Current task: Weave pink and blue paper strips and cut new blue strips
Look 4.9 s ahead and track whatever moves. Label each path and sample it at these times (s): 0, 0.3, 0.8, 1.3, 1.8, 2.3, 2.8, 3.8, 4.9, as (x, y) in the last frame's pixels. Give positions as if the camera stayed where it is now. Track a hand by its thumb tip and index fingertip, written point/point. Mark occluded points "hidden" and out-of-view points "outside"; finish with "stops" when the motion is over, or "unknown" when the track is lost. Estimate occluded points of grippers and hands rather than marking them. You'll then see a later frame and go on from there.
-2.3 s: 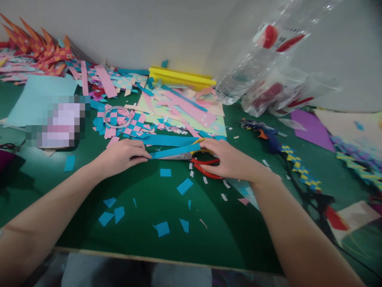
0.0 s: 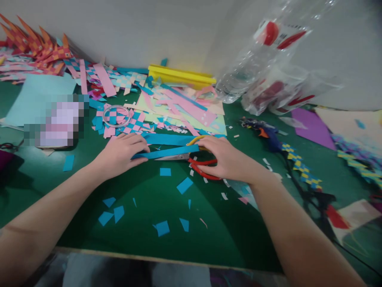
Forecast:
scissors with red and yellow handles: (191, 156) (191, 157) (209, 133) (195, 138) (199, 129) (198, 130) (198, 131) (187, 159) (187, 161)
long blue paper strip: (160, 154) (159, 154) (146, 121) (104, 118) (101, 108) (132, 162) (118, 156) (116, 160) (118, 162)
left hand: (147, 158)/(147, 154) (146, 158)/(148, 153) (140, 139)/(138, 136) (126, 124)/(120, 121) (129, 128)/(124, 121) (134, 130)/(141, 132) (140, 152)/(154, 144) (147, 156)/(151, 156) (150, 156)/(160, 161)
right hand: (195, 167)/(192, 153) (196, 167)/(192, 152) (213, 147)/(211, 129) (194, 154)/(196, 135) (199, 145)/(207, 126) (198, 145)/(207, 128) (199, 145)/(206, 128) (195, 168)/(190, 149) (196, 171)/(188, 156)

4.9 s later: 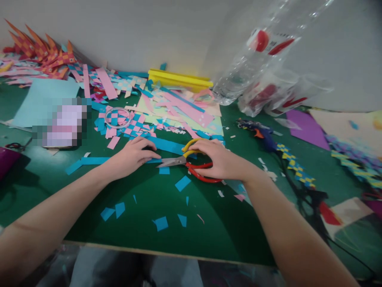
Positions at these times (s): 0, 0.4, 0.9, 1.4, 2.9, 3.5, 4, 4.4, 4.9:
scissors with red and yellow handles: (186, 160) (187, 161) (189, 156) (188, 156) (200, 148) (193, 152) (196, 151) (190, 155) (188, 156)
long blue paper strip: (119, 161) (120, 162) (119, 160) (118, 160) (149, 156) (152, 155) (124, 148) (119, 159) (120, 160)
left hand: (150, 155)/(159, 161) (150, 157)/(159, 161) (148, 152)/(147, 149) (147, 160)/(150, 159) (154, 162)/(161, 146) (152, 158)/(157, 151) (147, 155)/(153, 155) (151, 155)/(155, 152) (152, 152)/(160, 153)
right hand: (194, 170)/(186, 156) (197, 169)/(189, 157) (198, 165)/(191, 150) (196, 165)/(190, 149) (208, 158)/(202, 146) (202, 161)/(195, 145) (205, 159)/(198, 145) (198, 163)/(191, 147) (194, 165)/(189, 149)

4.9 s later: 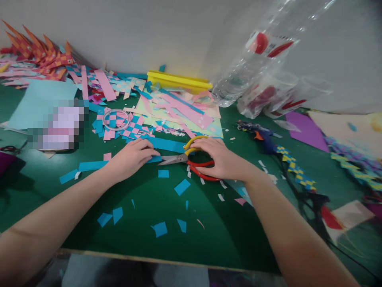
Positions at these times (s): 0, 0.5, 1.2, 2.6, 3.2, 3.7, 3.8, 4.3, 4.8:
scissors with red and yellow handles: (187, 159) (186, 160) (186, 159) (184, 162) (189, 162) (201, 147) (199, 149) (190, 158) (189, 158)
long blue paper strip: (118, 163) (117, 163) (117, 164) (118, 164) (119, 165) (132, 161) (132, 160) (137, 159) (139, 160)
left hand: (151, 155)/(159, 156) (147, 153)/(160, 158) (147, 154)/(159, 160) (144, 154)/(159, 161) (142, 154)/(161, 156) (146, 164)/(150, 147) (146, 162)/(149, 151) (148, 154)/(154, 150) (148, 155)/(156, 150)
right hand: (194, 168)/(189, 152) (194, 169)/(187, 154) (193, 168)/(186, 154) (191, 171)/(184, 157) (198, 171)/(190, 155) (203, 161)/(206, 140) (201, 167)/(201, 144) (197, 170)/(192, 151) (195, 170)/(191, 152)

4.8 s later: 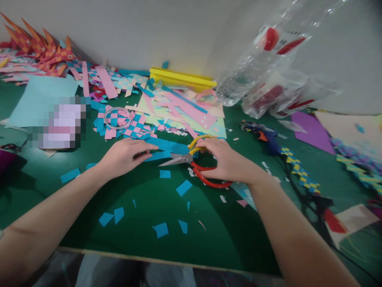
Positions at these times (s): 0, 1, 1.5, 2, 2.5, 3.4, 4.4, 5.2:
scissors with red and yellow handles: (192, 159) (186, 162) (185, 163) (185, 163) (187, 162) (186, 161) (190, 161) (191, 160)
long blue paper strip: (140, 160) (135, 165) (135, 165) (135, 165) (138, 163) (139, 164) (138, 164) (135, 162)
left hand: (150, 155)/(158, 150) (156, 158)/(162, 158) (157, 159)/(162, 158) (157, 159)/(162, 159) (154, 161)/(159, 155) (153, 159)/(159, 158) (153, 160)/(159, 157) (150, 157)/(161, 156)
right hand: (198, 171)/(193, 152) (196, 171)/(187, 155) (194, 172)/(186, 157) (193, 174)/(186, 159) (196, 171)/(188, 158) (193, 173)/(187, 158) (195, 171)/(190, 157) (198, 170)/(192, 154)

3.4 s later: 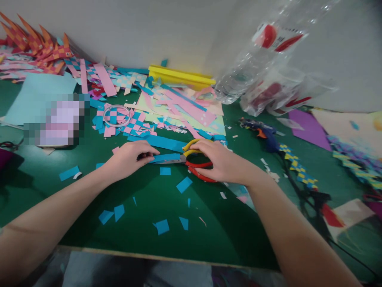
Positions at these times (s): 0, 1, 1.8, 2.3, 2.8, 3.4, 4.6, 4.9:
left hand: (153, 157)/(158, 155) (153, 157)/(158, 154) (150, 154)/(160, 154) (145, 152)/(162, 157) (146, 152)/(162, 156) (147, 152)/(162, 156) (146, 149)/(149, 144) (146, 151)/(152, 145)
right hand: (193, 170)/(187, 155) (195, 168)/(190, 155) (198, 167)/(192, 151) (195, 168)/(189, 152) (193, 169)/(186, 152) (198, 170)/(188, 154) (198, 167)/(194, 150) (196, 167)/(192, 151)

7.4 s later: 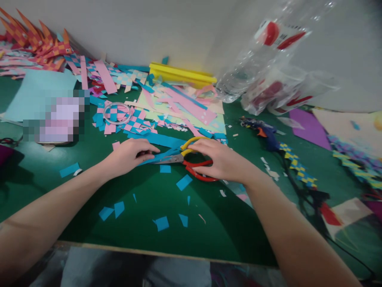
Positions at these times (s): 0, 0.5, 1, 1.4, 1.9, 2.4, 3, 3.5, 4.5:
scissors with red and yellow handles: (183, 158) (184, 158) (182, 160) (181, 161) (183, 160) (180, 162) (180, 161) (185, 160) (214, 124)
long blue paper strip: (142, 162) (142, 163) (142, 163) (141, 164) (138, 164) (135, 166) (135, 163) (136, 161) (130, 122)
left hand: (154, 154)/(159, 153) (152, 156)/(157, 154) (152, 157)/(158, 156) (154, 156)/(159, 156) (148, 161)/(155, 152) (150, 160)/(155, 154) (148, 162)/(154, 152) (148, 161)/(152, 154) (132, 127)/(130, 126)
right hand: (191, 168)/(184, 153) (193, 167)/(186, 154) (190, 170)/(185, 157) (189, 170)/(184, 159) (191, 171)/(187, 157) (186, 173)/(182, 157) (188, 171)/(182, 158) (194, 169)/(187, 157) (205, 141)/(214, 125)

